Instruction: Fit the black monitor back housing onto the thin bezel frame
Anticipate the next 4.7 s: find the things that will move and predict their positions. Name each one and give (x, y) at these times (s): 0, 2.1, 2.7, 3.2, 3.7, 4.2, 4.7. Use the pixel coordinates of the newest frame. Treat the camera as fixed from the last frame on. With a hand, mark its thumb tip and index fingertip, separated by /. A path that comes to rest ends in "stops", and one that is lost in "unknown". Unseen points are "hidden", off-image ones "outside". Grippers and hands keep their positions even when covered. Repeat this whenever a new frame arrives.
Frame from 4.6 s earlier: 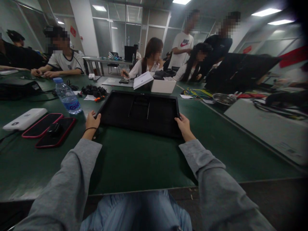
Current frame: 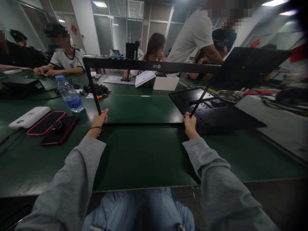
thin black bezel frame: (148, 96) (150, 97) (143, 98) (143, 105) (146, 94) (142, 109) (143, 112)
left hand: (109, 109)/(104, 116) (107, 109)/(106, 116) (107, 113)/(105, 112) (106, 113)/(106, 114) (103, 111)/(100, 105) (106, 116)/(104, 116) (108, 116)/(107, 113)
right hand: (187, 109)/(185, 115) (190, 110)/(186, 115) (182, 115)/(187, 112) (183, 116)/(185, 112) (186, 111)/(190, 107) (181, 115)/(183, 112) (180, 117)/(181, 114)

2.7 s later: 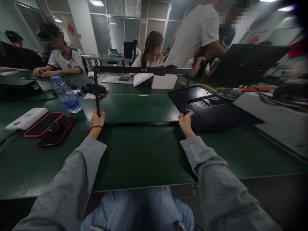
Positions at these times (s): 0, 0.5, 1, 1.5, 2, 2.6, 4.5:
thin black bezel frame: (141, 98) (141, 104) (143, 93) (140, 108) (141, 111) (142, 110) (142, 86)
left hand: (105, 113)/(103, 113) (104, 114)/(104, 114) (101, 111)/(98, 105) (104, 116)/(103, 116) (106, 116)/(105, 113) (121, 125)/(118, 122) (114, 114)/(110, 113)

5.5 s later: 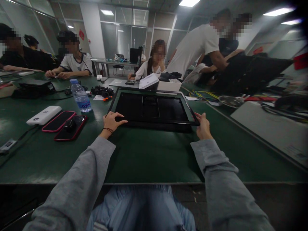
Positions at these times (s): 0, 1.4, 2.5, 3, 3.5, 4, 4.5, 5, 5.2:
left hand: (126, 120)/(122, 117) (115, 117)/(113, 113) (116, 118)/(113, 114) (114, 115)/(110, 114) stops
right hand: (202, 112)/(195, 115) (187, 118)/(187, 113) stops

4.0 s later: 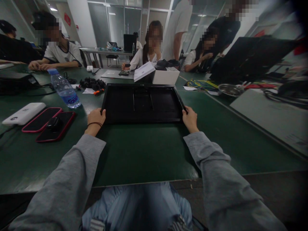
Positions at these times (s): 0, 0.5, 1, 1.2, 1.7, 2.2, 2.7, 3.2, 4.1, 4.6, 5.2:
left hand: (104, 110)/(102, 111) (105, 111)/(102, 111) (105, 111)/(103, 112) (105, 111)/(103, 111) (105, 111)/(102, 112) (105, 111)/(102, 110) (104, 110)/(102, 110) (104, 110)/(101, 110) (106, 107)/(102, 104) (122, 114)/(120, 108) (120, 116)/(120, 110)
right hand: (183, 111)/(183, 107) (183, 111)/(183, 106) (183, 111)/(184, 106) (184, 111)/(184, 106) (184, 110)/(184, 105) (182, 111)/(183, 106) (184, 110)/(183, 107) (184, 110)/(183, 107) (179, 108)/(184, 101) (163, 112)/(166, 104) (166, 115)/(166, 107)

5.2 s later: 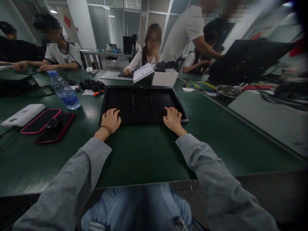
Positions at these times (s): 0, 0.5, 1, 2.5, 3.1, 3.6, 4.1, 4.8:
left hand: (119, 117)/(120, 111) (108, 112)/(104, 104) (105, 113)/(104, 109) (102, 110)/(99, 110) stops
right hand: (166, 116)/(165, 108) (178, 114)/(180, 106) (181, 112)/(182, 108) stops

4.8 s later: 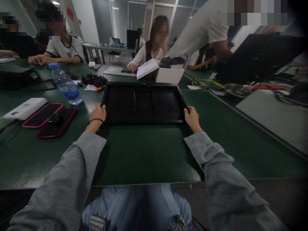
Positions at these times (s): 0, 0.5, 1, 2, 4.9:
right hand: (185, 109)/(186, 107) (185, 110)/(186, 107) (185, 110)/(186, 107) (150, 116)/(153, 106) unknown

